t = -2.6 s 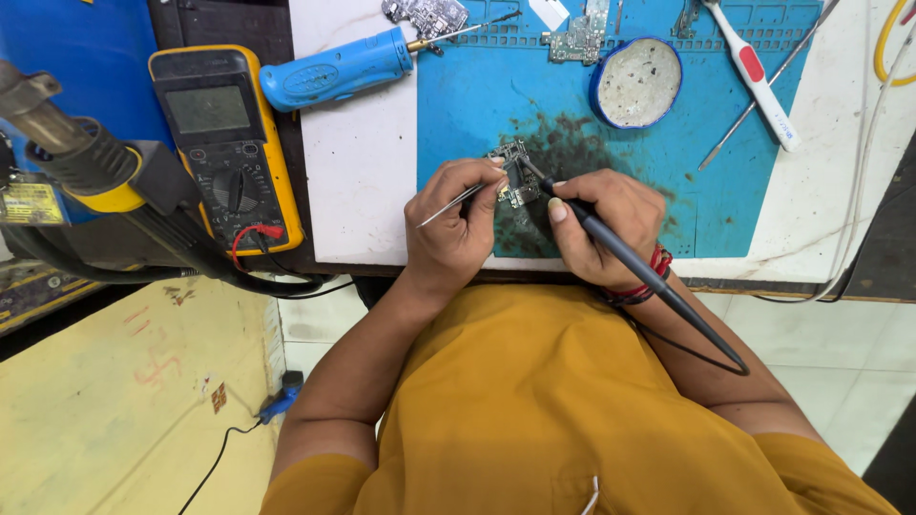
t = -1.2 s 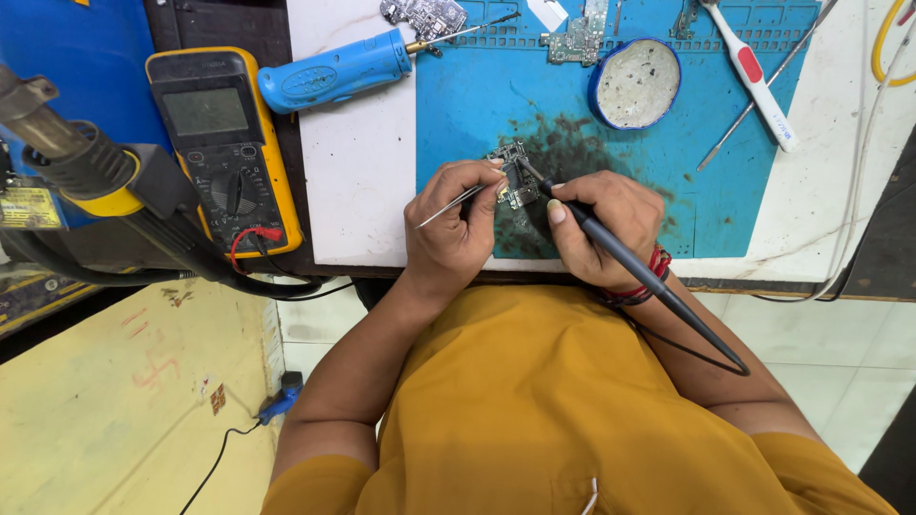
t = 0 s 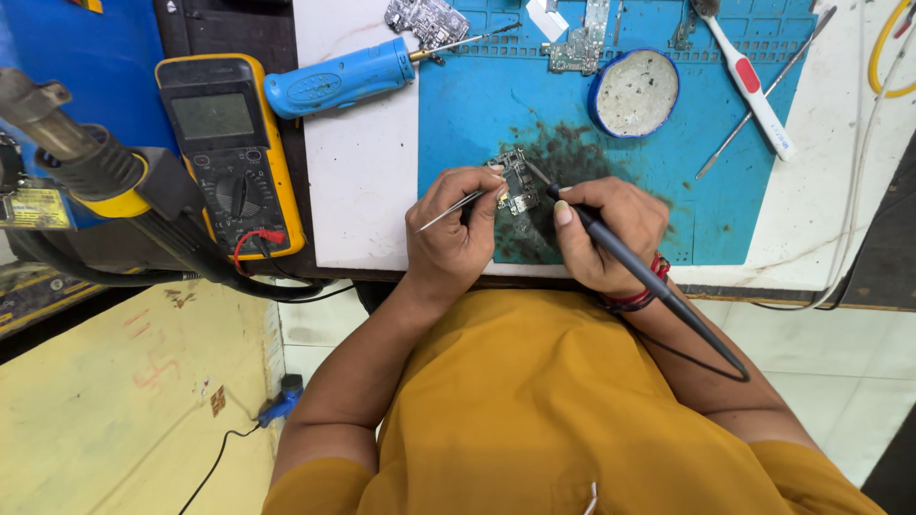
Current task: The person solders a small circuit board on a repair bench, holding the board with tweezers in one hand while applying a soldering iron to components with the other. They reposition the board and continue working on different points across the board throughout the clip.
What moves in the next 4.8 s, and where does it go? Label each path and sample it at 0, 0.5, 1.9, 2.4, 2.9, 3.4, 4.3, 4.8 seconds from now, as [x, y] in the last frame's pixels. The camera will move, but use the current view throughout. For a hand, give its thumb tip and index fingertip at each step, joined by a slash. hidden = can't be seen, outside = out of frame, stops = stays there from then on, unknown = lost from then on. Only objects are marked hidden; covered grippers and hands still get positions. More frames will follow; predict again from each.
metal tweezers: [455, 207] [455, 206] [457, 209] [457, 209] [456, 211] [457, 210] [454, 203] [405, 186]
dark grey soldering iron: [625, 257] [625, 259] [626, 261] [624, 260] [623, 261] [623, 261] [626, 248] [549, 195]
left hand: [498, 186]/[490, 179] [498, 186]/[490, 179] [503, 188]/[493, 181] [502, 189]/[493, 182] [504, 187]/[492, 179] [503, 188]/[493, 181] [499, 187]/[489, 179] [448, 173]/[430, 165]
right hand: [564, 201]/[571, 196] [561, 204]/[571, 199] [563, 204]/[571, 199] [562, 205]/[568, 197] [562, 205]/[570, 200] [560, 206]/[567, 198] [574, 195]/[575, 170] [515, 208]/[519, 138]

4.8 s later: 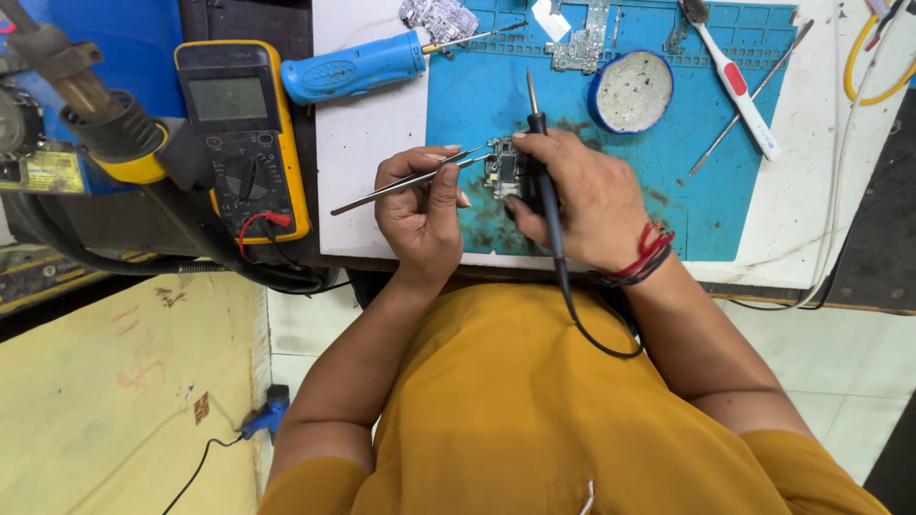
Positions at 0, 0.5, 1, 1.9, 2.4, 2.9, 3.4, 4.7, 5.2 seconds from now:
metal tweezers: [408, 182] [447, 183] [454, 190] [454, 193] stops
dark grey soldering iron: [548, 193] [602, 215] [630, 253] stops
left hand: [451, 170]/[433, 162] [499, 173]/[486, 167] [499, 178]/[490, 175] [498, 179]/[490, 178] [500, 180]/[491, 176] [504, 182]/[501, 177] [500, 179]/[497, 174] stops
right hand: [515, 206]/[521, 136] [569, 195]/[602, 148] [560, 203]/[565, 200] stops

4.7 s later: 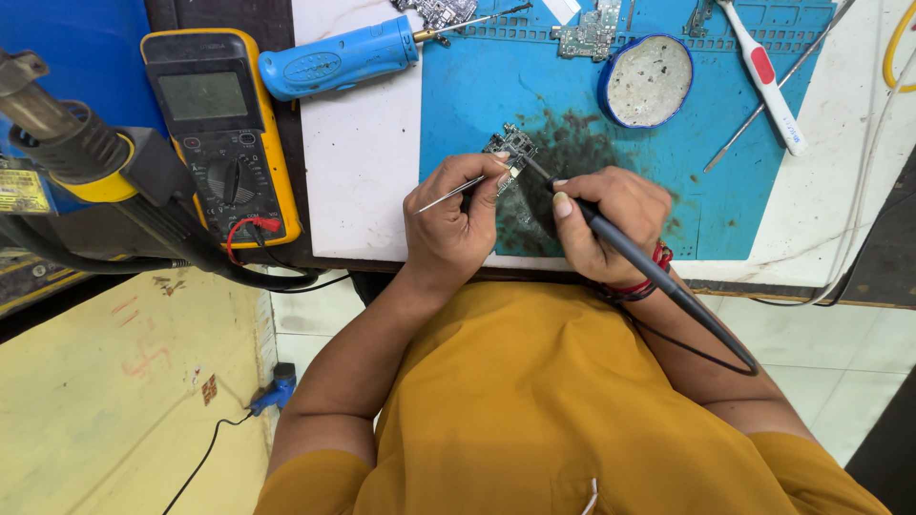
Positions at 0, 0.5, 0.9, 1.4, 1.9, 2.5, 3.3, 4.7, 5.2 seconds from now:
metal tweezers: [455, 192] [456, 190] [455, 190] [455, 190] [453, 190] [453, 190] [453, 189] [451, 189] [426, 181]
dark grey soldering iron: [630, 250] [631, 250] [627, 252] [626, 256] [626, 256] [629, 256] [630, 253] [634, 254] [614, 228]
left hand: [499, 171]/[493, 166] [499, 171]/[494, 166] [499, 171]/[493, 166] [501, 171]/[492, 164] [501, 172]/[492, 166] [499, 172]/[491, 166] [501, 172]/[492, 166] [500, 169]/[491, 166] [482, 169]/[465, 157]
right hand: [565, 190]/[570, 189] [563, 192]/[569, 188] [561, 193]/[568, 193] [559, 197]/[568, 195] [559, 199]/[563, 193] [561, 196]/[567, 192] [565, 192]/[570, 192] [566, 196]/[571, 196] [565, 184]/[568, 158]

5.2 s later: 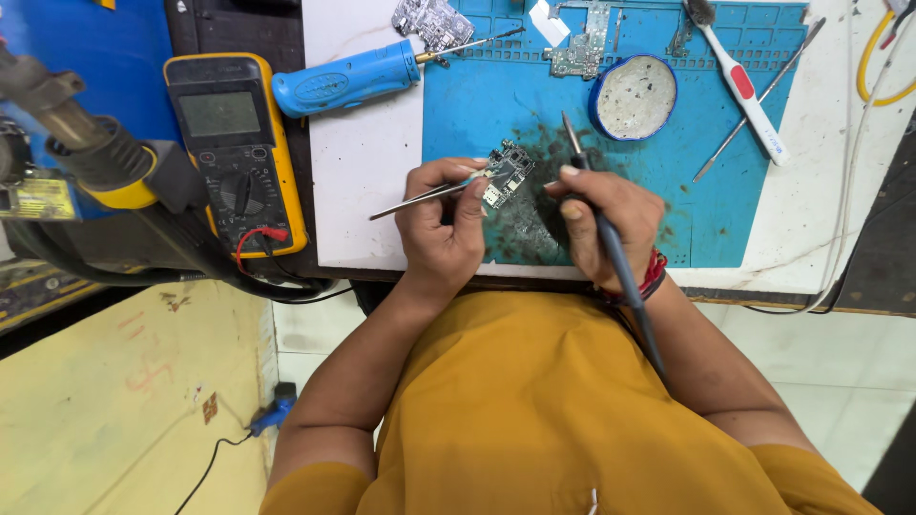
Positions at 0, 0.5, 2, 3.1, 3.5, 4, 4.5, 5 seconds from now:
small green circuit board: [505, 175] [490, 181] [495, 165] [491, 157] [499, 159] [501, 162] stops
metal tweezers: [428, 195] [366, 181] [404, 191] [421, 166] [426, 168] [433, 177] [433, 184] [433, 185]
dark grey soldering iron: [610, 237] [523, 201] [590, 221] [536, 214] [556, 225] [623, 233] [617, 248] [615, 249]
left hand: [482, 183]/[465, 172] [389, 166]/[377, 161] [455, 179]/[439, 169] [469, 156]/[455, 154] [475, 157]/[461, 158] [482, 167]/[473, 163] stops
right hand: [562, 197]/[564, 171] [514, 199]/[492, 154] [557, 194]/[560, 176] [493, 229]/[502, 175] [507, 222]/[522, 178] [557, 192]/[570, 181] [547, 199]/[557, 194] [546, 201]/[556, 196]

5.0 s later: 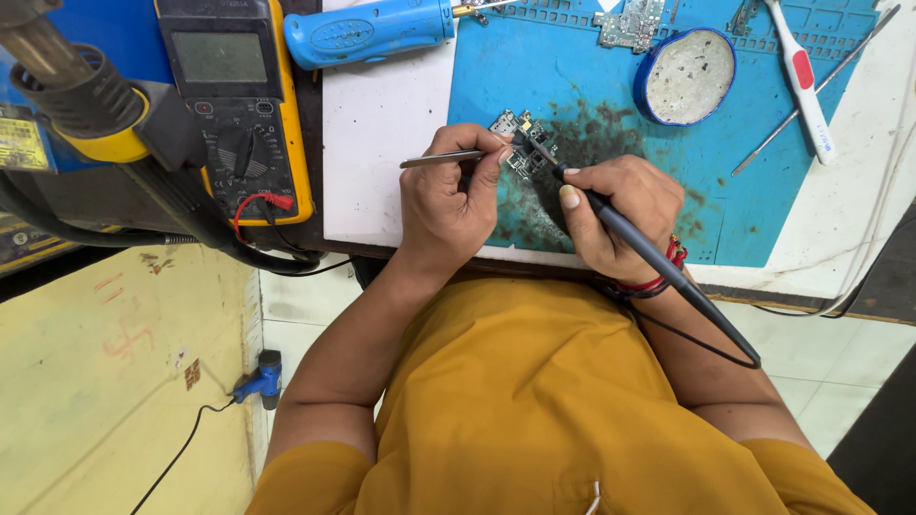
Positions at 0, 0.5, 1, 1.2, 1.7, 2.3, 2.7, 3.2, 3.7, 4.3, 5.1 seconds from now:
metal tweezers: [448, 157] [445, 154] [420, 151] [423, 146] [446, 144] [452, 150] stops
dark grey soldering iron: [635, 239] [588, 205] [555, 180] [572, 180] [618, 206] [637, 251] stops
left hand: [504, 147]/[493, 142] [500, 144]/[489, 139] [471, 143]/[452, 133] [479, 138]/[459, 131] [504, 141]/[488, 135] stops
right hand: [566, 183]/[578, 179] [565, 172]/[561, 137] [521, 173]/[536, 122] [522, 175]/[556, 125] [580, 156]/[600, 137] [572, 193]/[584, 192] stops

